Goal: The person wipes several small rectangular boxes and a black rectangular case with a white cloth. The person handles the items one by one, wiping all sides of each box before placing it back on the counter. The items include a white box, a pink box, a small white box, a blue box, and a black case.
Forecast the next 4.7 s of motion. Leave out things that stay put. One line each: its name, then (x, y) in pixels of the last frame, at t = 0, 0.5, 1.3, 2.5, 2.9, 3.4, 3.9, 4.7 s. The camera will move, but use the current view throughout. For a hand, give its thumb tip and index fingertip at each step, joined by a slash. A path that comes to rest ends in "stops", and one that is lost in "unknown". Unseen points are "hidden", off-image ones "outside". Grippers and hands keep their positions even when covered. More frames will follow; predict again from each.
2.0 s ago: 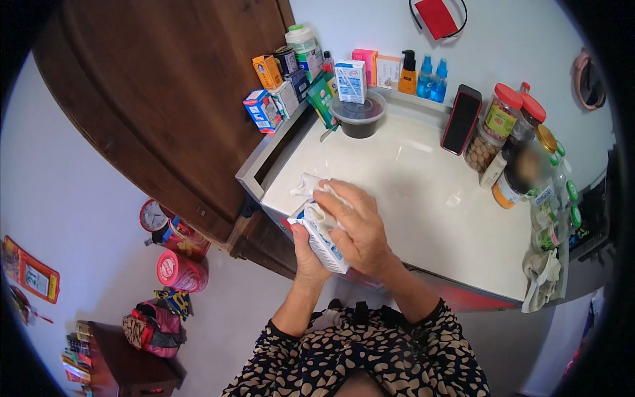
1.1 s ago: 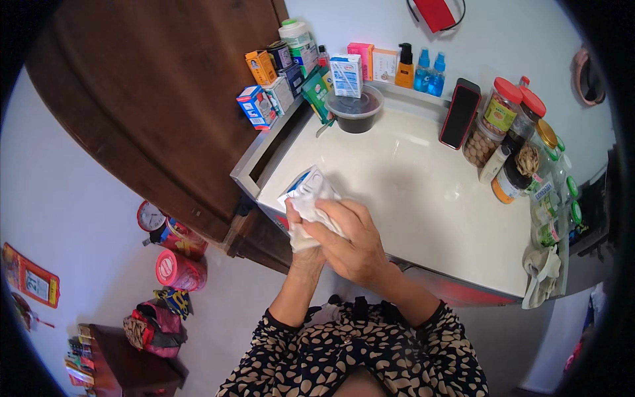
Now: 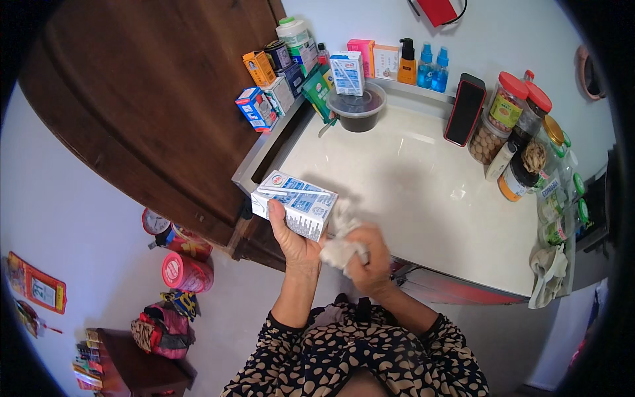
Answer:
white and blue milk carton: (295, 204) (292, 201) (309, 205) (327, 219) (326, 227) (328, 223) (329, 231) (333, 239)
white cloth: (343, 240) (329, 228) (362, 218) (344, 231) (328, 205) (348, 233) (338, 225) (337, 219)
left hand: (264, 201)/(283, 181) (277, 198)/(296, 185) (273, 198)/(300, 181) (315, 210)/(328, 202) (313, 210)/(323, 198) (322, 216)/(332, 203) (351, 241)/(329, 209) (357, 249)/(339, 218)
right hand: (348, 247)/(349, 229) (332, 244)/(330, 218) (370, 226)/(368, 201) (359, 240)/(345, 224) (341, 214)/(329, 196) (354, 237)/(348, 222) (357, 225)/(342, 213) (348, 221)/(340, 210)

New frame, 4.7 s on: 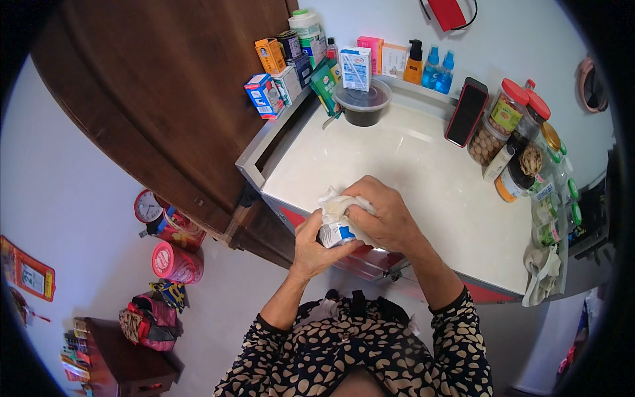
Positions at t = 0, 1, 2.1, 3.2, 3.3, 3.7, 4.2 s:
white and blue milk carton: (337, 228) (340, 221) (316, 209) (329, 199) (330, 200) (330, 199) (329, 194)
white cloth: (343, 207) (368, 201) (339, 191) (332, 214) (331, 199) (314, 207) (330, 212)
left hand: (360, 239)/(344, 207) (350, 223)/(318, 189) (286, 198)/(322, 184) (293, 194)/(333, 183) (294, 194)/(335, 182) (291, 196)/(331, 186) (304, 197)/(336, 189)
right hand: (354, 210)/(346, 199) (372, 197)/(360, 180) (336, 226)/(329, 200) (335, 242)/(326, 231) (331, 220)/(323, 206) (327, 245)/(317, 227) (337, 230)/(328, 207)

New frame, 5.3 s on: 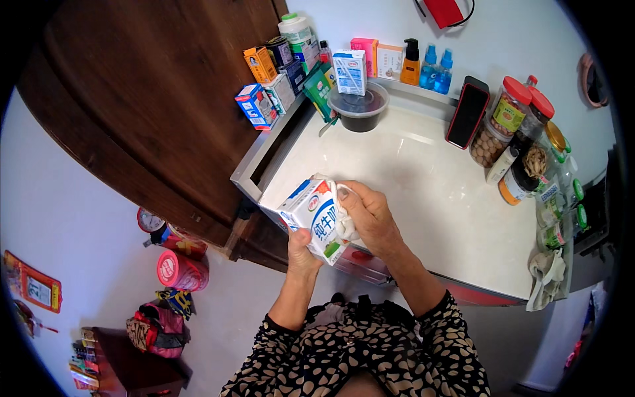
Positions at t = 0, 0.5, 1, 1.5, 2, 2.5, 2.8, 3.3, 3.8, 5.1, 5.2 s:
white and blue milk carton: (316, 218) (305, 204) (291, 198) (300, 199) (313, 199) (322, 204) (332, 206) (340, 215) (341, 206) (328, 238) (324, 225)
white cloth: (345, 216) (341, 216) (348, 227) (333, 239) (336, 204) (323, 207) (339, 177) (332, 192) (343, 230) (323, 211) (318, 248)
left hand: (305, 231)/(315, 187) (279, 203)/(297, 184) (255, 202)/(276, 172) (265, 207)/(283, 176) (289, 200)/(308, 177) (301, 205)/(321, 186) (350, 219)/(331, 187) (367, 228)/(333, 183) (364, 231)/(329, 183) (346, 255)/(317, 208) (343, 258)/(313, 211)
right hand: (343, 192)/(329, 194) (346, 223)/(346, 204) (350, 244)/(351, 217) (339, 248)/(335, 228) (353, 221)/(347, 197) (335, 217)/(326, 196) (353, 188)/(342, 169) (349, 219)/(335, 196) (369, 247)/(352, 230) (349, 253)/(329, 243) (348, 265)/(326, 260)

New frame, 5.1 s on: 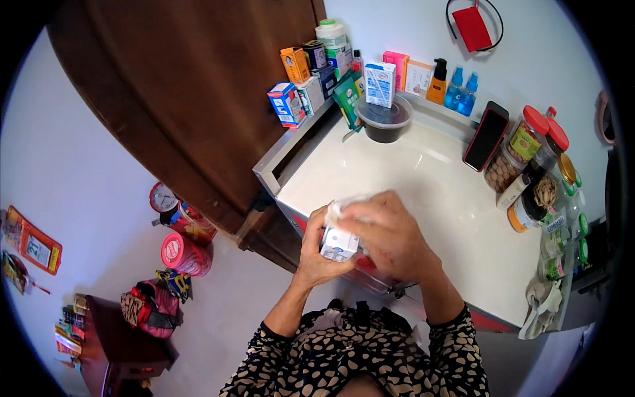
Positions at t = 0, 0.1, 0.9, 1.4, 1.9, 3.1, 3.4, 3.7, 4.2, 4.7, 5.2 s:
white and blue milk carton: (340, 238) (338, 225) (321, 238) (325, 231) (316, 223) (352, 186) (357, 179) (363, 189) (360, 184) (352, 194) (346, 188)
white cloth: (340, 210) (331, 244) (335, 199) (345, 199) (362, 251) (334, 204) (350, 200) (383, 187) (343, 178) (348, 224) (341, 229)
left hand: (354, 258)/(334, 208) (351, 260)/(330, 210) (329, 262)/(320, 214) (325, 249)/(323, 207) (312, 238)/(323, 178) (312, 180)/(353, 177) (323, 174)/(361, 167) (332, 173)/(366, 163) (335, 186)/(359, 173) (321, 185)/(351, 176) (326, 182)/(348, 177)
right hand: (359, 254)/(342, 241) (356, 265)/(337, 256) (349, 237)/(337, 194) (354, 229)/(343, 193) (359, 248)/(341, 241) (345, 233)/(339, 209) (368, 212)/(365, 186) (389, 207)/(390, 181) (358, 212)/(352, 185) (356, 251)/(351, 234) (348, 248)/(345, 239)

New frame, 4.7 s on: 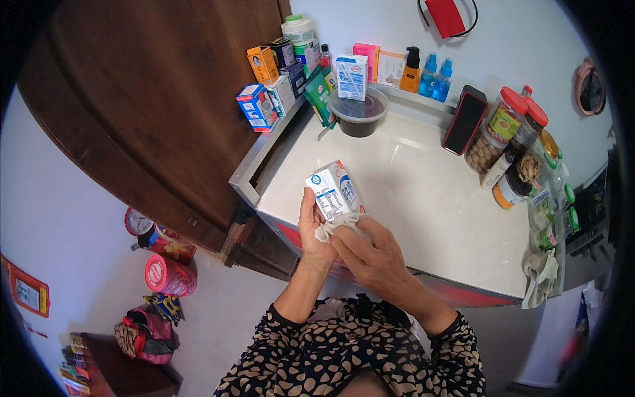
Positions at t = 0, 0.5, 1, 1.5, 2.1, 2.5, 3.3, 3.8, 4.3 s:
white and blue milk carton: (335, 195) (329, 190) (319, 193) (333, 202) (337, 227) (328, 228) (323, 218) (321, 215) (316, 211)
white cloth: (337, 227) (331, 233) (356, 217) (350, 214) (341, 197) (339, 199) (347, 236) (326, 232) (365, 220)
left hand: (302, 190)/(331, 176) (307, 186)/(330, 178) (298, 186)/(318, 169) (311, 193)/(332, 185) (309, 203)/(336, 193) (301, 225)/(329, 193) (294, 207)/(323, 183) (297, 224)/(322, 197) (296, 212)/(317, 179)
right hand: (349, 253)/(342, 237) (341, 252)/(337, 244) (363, 226)/(358, 220) (368, 224)/(358, 210) (351, 216)/(348, 201) (351, 219)/(345, 199) (354, 271)/(346, 241) (335, 254)/(327, 234) (377, 233)/(371, 203)

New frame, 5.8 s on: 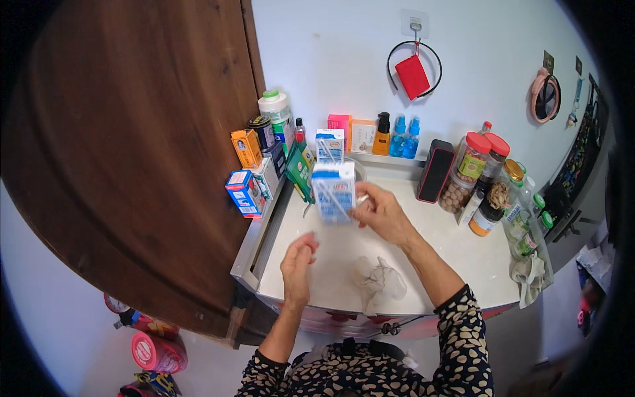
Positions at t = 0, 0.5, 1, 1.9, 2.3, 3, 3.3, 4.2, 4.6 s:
white and blue milk carton: (334, 193) (328, 164) stops
white cloth: (378, 282) (378, 282) (378, 282) (378, 282) (378, 282) (378, 282) (378, 282) (390, 238) (351, 289)
pink box: (340, 127) (340, 127) (340, 127) (340, 127) (336, 126) (372, 145) (358, 226) (348, 265) (353, 263)
left hand: (307, 248)/(307, 233) (315, 260)/(318, 254) (319, 263)/(321, 256) (320, 267)/(320, 260) (318, 266)/(319, 261) (322, 265)/(307, 241) (354, 256)/(334, 224) (327, 261)/(332, 244) (330, 273)/(331, 249)
right hand: (350, 213)/(347, 194) (340, 177)/(341, 162) (341, 180)/(344, 164) (347, 131)/(348, 123) (345, 129)/(347, 120) (390, 152)/(394, 134) (376, 232)/(379, 217) (379, 253)/(380, 234) (360, 300)/(355, 287)

